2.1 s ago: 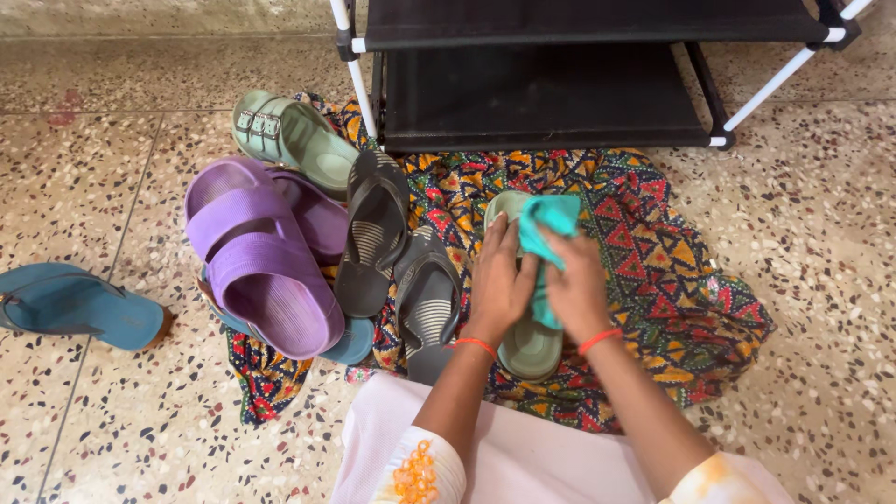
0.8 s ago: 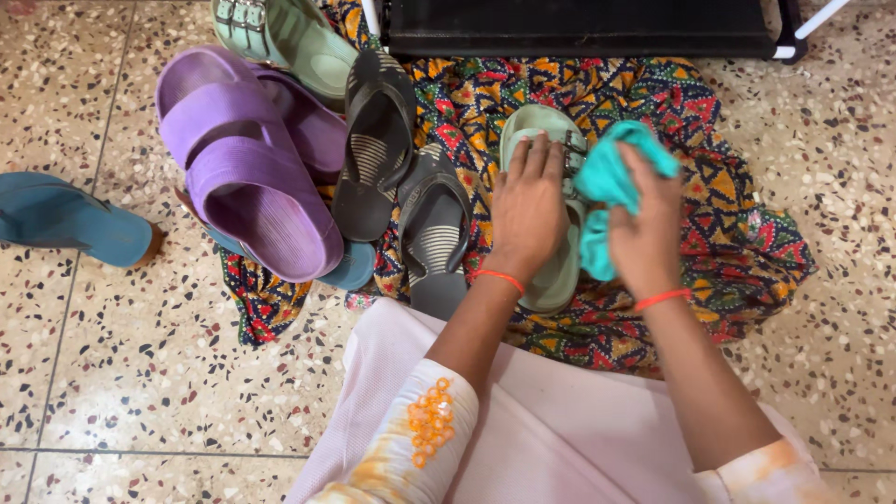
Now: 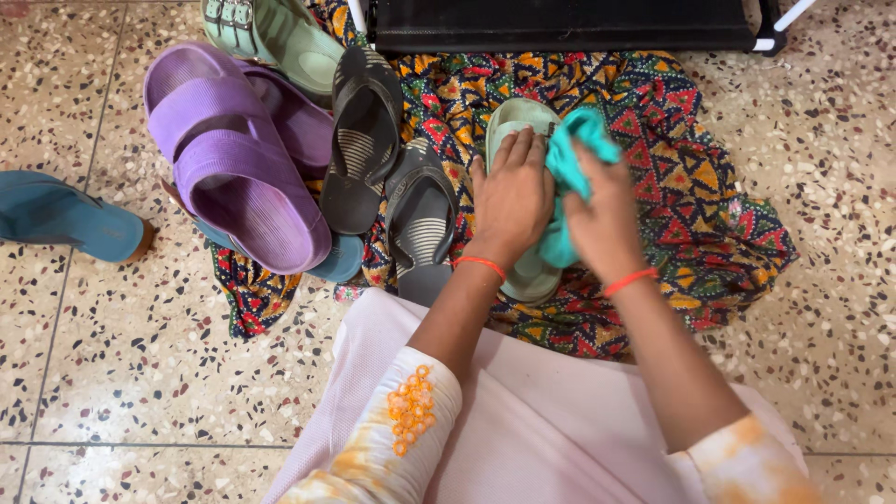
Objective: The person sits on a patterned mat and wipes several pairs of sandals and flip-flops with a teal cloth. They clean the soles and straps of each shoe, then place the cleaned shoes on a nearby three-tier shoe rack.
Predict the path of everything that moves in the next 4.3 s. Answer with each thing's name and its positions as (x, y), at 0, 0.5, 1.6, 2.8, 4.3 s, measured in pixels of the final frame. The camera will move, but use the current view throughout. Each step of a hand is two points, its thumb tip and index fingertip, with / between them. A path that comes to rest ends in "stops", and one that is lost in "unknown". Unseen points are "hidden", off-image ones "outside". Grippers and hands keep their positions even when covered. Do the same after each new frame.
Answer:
teal cloth: (574, 168) (587, 188) (584, 209) (578, 118) (548, 130)
left hand: (544, 172)/(535, 132) (546, 170)/(531, 132) (542, 168)/(526, 132) (547, 184)/(531, 134) (537, 192)/(530, 132)
right hand: (576, 198)/(570, 142) (593, 200)/(585, 154) (592, 225)/(586, 190) (576, 143)/(580, 99) (568, 187)/(544, 140)

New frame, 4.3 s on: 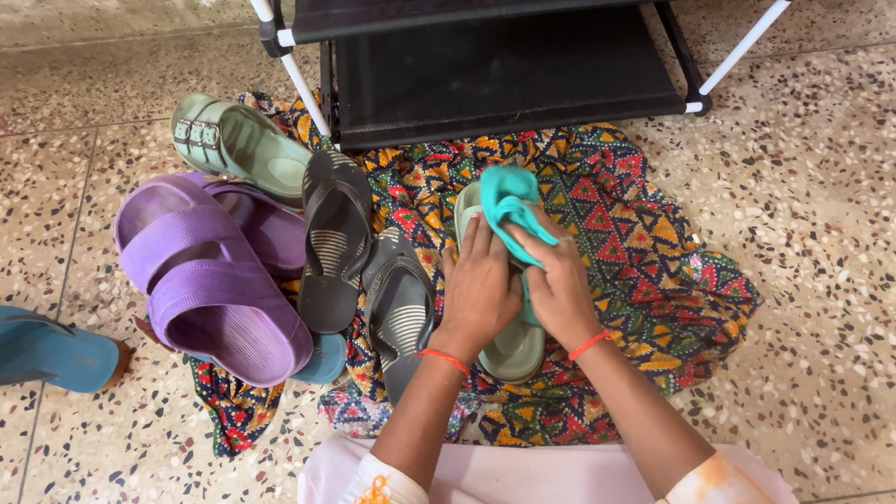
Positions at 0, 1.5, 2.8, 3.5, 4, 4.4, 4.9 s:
teal cloth: (514, 217) (562, 243) (573, 231) (556, 228) (559, 218) (559, 242) (532, 216)
left hand: (511, 275)/(496, 218) (519, 284)/(500, 219) (522, 285)/(497, 216) (520, 287)/(494, 216) (517, 294)/(491, 208) (498, 227)/(462, 197) (520, 231)/(508, 191)
right hand: (542, 269)/(511, 227) (567, 276)/(559, 242) (577, 251)/(569, 217) (560, 254)/(559, 228) (580, 217)/(569, 185) (581, 216)/(560, 213) (547, 183)/(531, 164)

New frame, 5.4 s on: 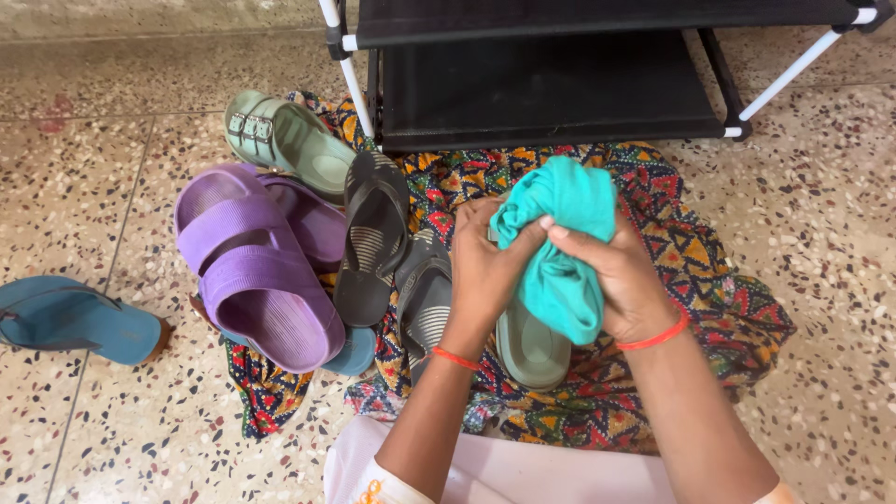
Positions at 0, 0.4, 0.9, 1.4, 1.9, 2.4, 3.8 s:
teal cloth: (560, 238) (641, 224) (575, 254) (557, 245) (583, 247) (586, 259) (582, 257)
left hand: (549, 225)/(517, 206) (563, 301)/(538, 224) (549, 293)/(529, 228) (542, 290)/(530, 225) (546, 292)/(527, 227) (552, 288)/(523, 226) (541, 259)/(515, 226)
right hand: (555, 232)/(551, 199) (654, 220)/(653, 171) (581, 261)/(570, 222) (575, 258)/(551, 218) (593, 251)/(576, 212) (596, 259)/(578, 221) (588, 263)/(583, 224)

